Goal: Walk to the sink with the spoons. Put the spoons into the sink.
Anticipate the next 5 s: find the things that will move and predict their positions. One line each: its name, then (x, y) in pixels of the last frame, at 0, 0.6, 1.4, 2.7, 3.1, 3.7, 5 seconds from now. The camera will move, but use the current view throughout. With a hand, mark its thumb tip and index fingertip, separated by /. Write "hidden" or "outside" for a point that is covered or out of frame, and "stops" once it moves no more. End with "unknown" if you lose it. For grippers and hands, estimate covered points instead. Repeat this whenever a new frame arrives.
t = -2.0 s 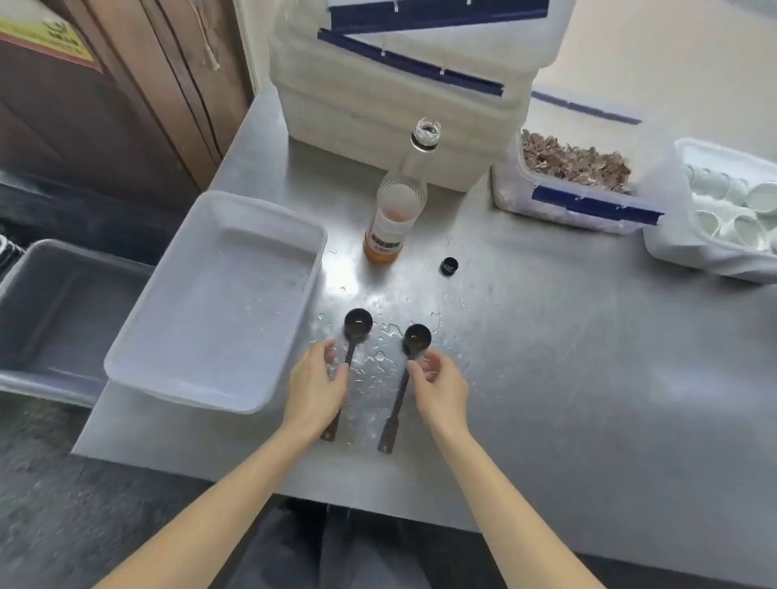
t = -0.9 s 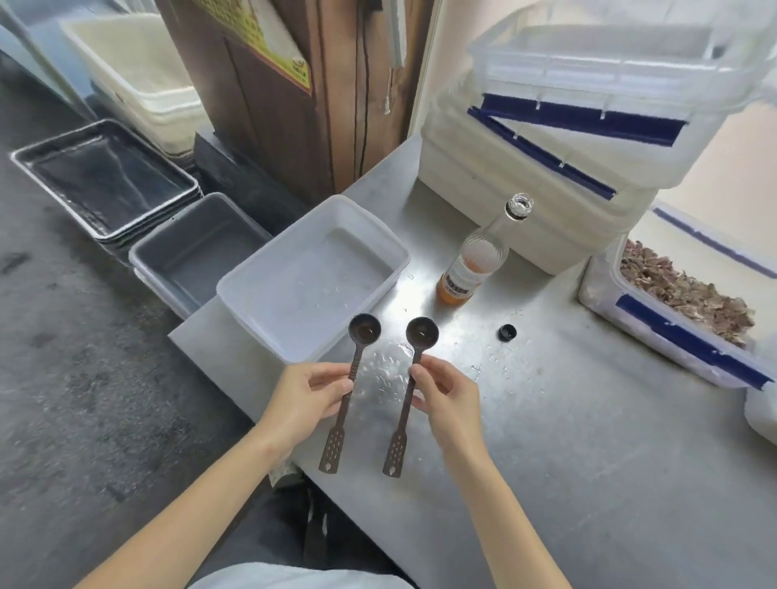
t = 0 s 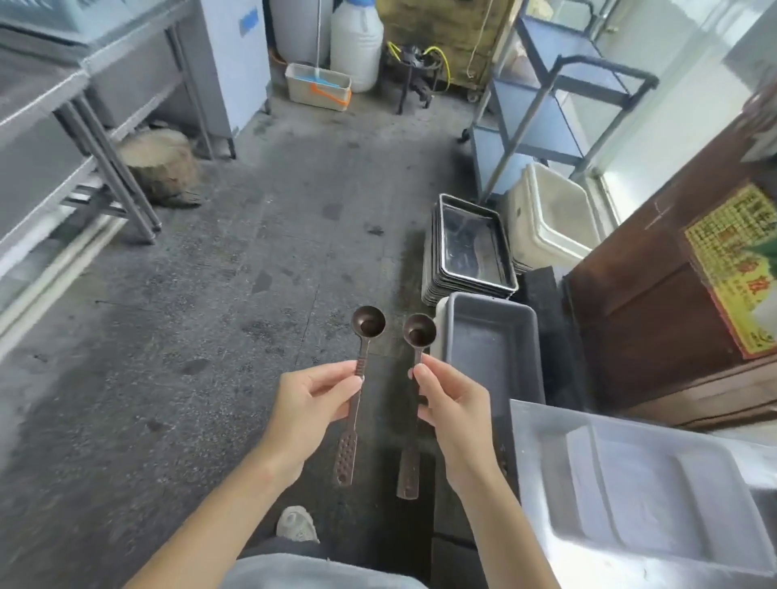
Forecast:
dark brown measuring spoon: (357, 391) (24, 358) outside outside outside outside outside
dark brown measuring spoon: (413, 403) (71, 328) outside outside outside outside outside
left hand: (358, 380)/(362, 361) (11, 346)/(10, 327) outside outside outside outside outside
right hand: (415, 364)/(411, 351) (65, 294)/(41, 289) outside outside outside outside outside

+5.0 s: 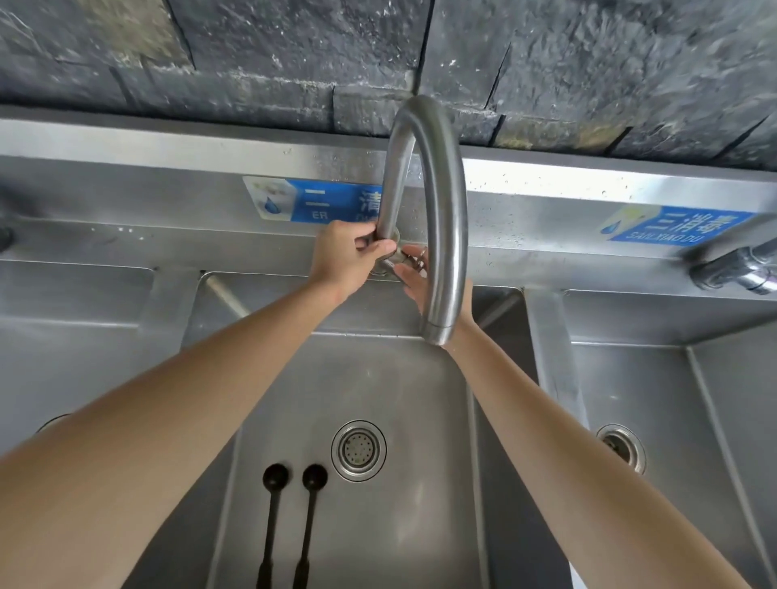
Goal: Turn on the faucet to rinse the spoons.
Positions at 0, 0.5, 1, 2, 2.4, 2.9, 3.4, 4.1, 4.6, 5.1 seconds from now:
dark brown measuring spoon: (308, 525) (308, 525) (308, 525) (308, 525) (308, 525) (305, 525) (334, 534) (358, 545) (356, 538) (345, 514)
left hand: (384, 252)/(384, 247) (380, 256)/(367, 246) (391, 249)/(377, 233) (335, 423)/(322, 395) (308, 518)/(301, 504) (302, 525)/(305, 521) (331, 541)/(341, 524) outside outside/(310, 587) (281, 570)/(285, 550)
right hand: (399, 262)/(398, 245) (395, 269)/(402, 263) (399, 270)/(401, 266) (401, 413)/(388, 416) (325, 500)/(313, 502) (310, 507)/(314, 500) (350, 509)/(353, 505) (382, 519)/(380, 515) (412, 478)/(418, 460) (405, 480)/(395, 467)

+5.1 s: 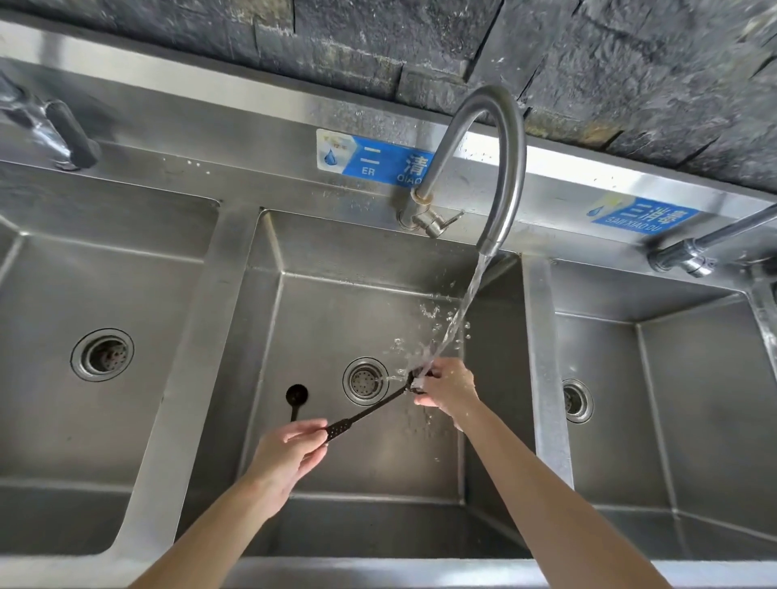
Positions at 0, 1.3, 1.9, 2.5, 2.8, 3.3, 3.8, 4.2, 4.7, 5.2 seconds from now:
dark brown measuring spoon: (374, 407) (364, 396) (374, 392) (406, 385) (427, 379) (477, 371) (484, 373) (468, 365) (411, 364) (403, 396)
left hand: (326, 440)/(327, 429) (314, 423)/(312, 412) (320, 417)/(319, 403) (350, 401)/(350, 393) (370, 390)/(366, 383) (416, 376)/(411, 370) (422, 366)/(419, 364) (411, 366)/(410, 349) (350, 372)/(348, 354) (341, 391)/(339, 392)
right hand: (419, 389)/(413, 378) (413, 379)/(406, 362) (432, 381)/(428, 369) (460, 373)/(459, 370) (484, 368)/(486, 364) (542, 371)/(544, 364) (553, 379)/(546, 374) (524, 385)/(524, 368) (470, 374)/(469, 358) (463, 391)/(457, 402)

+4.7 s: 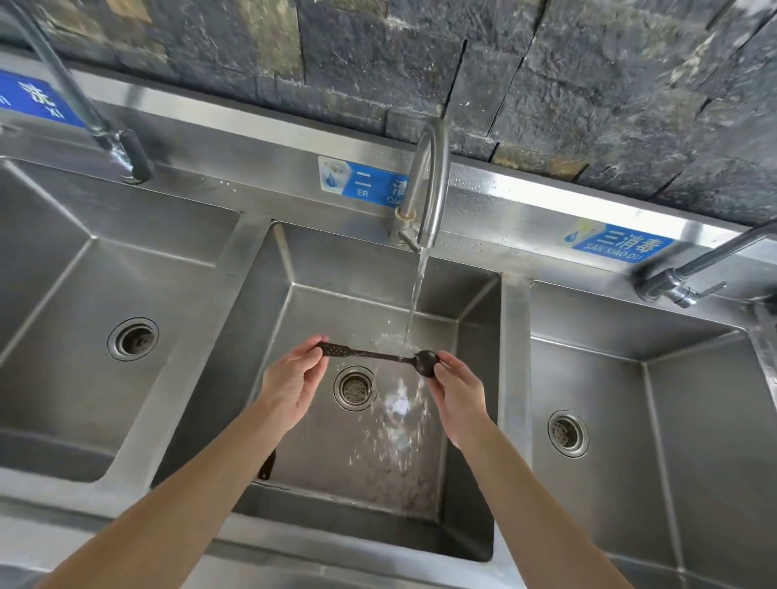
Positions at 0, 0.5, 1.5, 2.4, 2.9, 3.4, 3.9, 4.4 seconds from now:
dark brown measuring spoon: (268, 461) (268, 461) (268, 461) (268, 461) (268, 461) (268, 461) (268, 461) (283, 431)
dark brown measuring spoon: (379, 356) (369, 385) (478, 439) (418, 433) (412, 443) stops
left hand: (322, 355)/(323, 340) (313, 371)/(312, 375) (426, 455)/(436, 446) (397, 474)/(401, 468) (395, 478)/(394, 473) (379, 459)/(376, 456) (272, 425)/(274, 422) (282, 422)/(281, 421)
right hand: (434, 371)/(436, 357) (426, 386)/(420, 397) (540, 427)/(535, 430) (444, 399)/(435, 394) (437, 414)/(433, 408) (416, 418)/(417, 415) (311, 423)/(308, 424) (285, 416)/(290, 412)

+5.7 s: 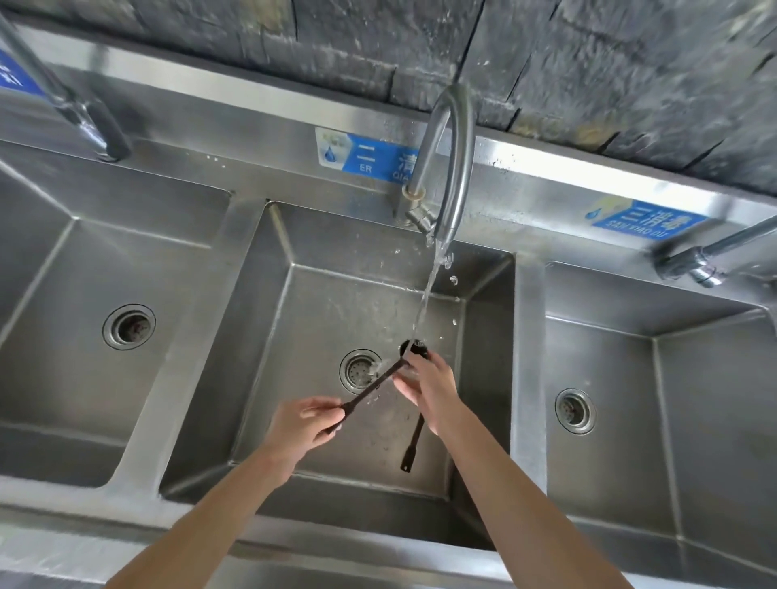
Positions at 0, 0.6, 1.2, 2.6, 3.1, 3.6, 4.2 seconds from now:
dark brown measuring spoon: (375, 384) (365, 365) (454, 346) (371, 332) (429, 337) (463, 363) (387, 403)
left hand: (341, 420)/(341, 408) (314, 379)/(315, 370) (393, 352)/(396, 341) (312, 333)/(315, 312) (371, 346)/(373, 320) (410, 364)/(415, 362) (357, 440)/(361, 435)
right hand: (404, 358)/(405, 353) (419, 357)/(416, 337) (518, 355)/(520, 336) (434, 352)/(434, 329) (490, 357)/(494, 335) (531, 351)/(520, 355) (423, 360)/(419, 365)

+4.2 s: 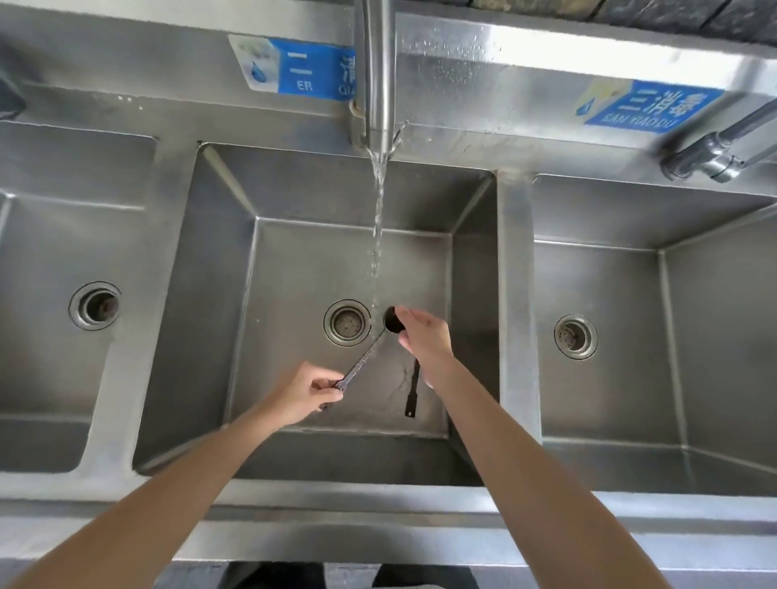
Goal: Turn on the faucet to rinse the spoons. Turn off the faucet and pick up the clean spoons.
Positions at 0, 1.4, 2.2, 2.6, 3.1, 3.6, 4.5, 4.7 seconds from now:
dark brown measuring spoon: (364, 357) (342, 380) (309, 365) (335, 352) (309, 328) (331, 348) (597, 359) (564, 358)
dark brown measuring spoon: (415, 376) (390, 377) (377, 353) (394, 373) (410, 345) (432, 365) (624, 378) (594, 380)
left hand: (336, 398)/(340, 392) (333, 427)/(337, 410) (300, 419)/(307, 401) (318, 401)/(321, 371) (264, 360)/(279, 352) (319, 403)/(322, 377) (599, 401)/(588, 383) (566, 394)/(563, 380)
right hand: (398, 307)/(396, 313) (385, 384)/(389, 385) (395, 384)/(401, 396) (389, 377)/(389, 375) (425, 375)/(420, 387) (429, 369)/(432, 364) (617, 383)/(624, 381) (587, 386)/(597, 384)

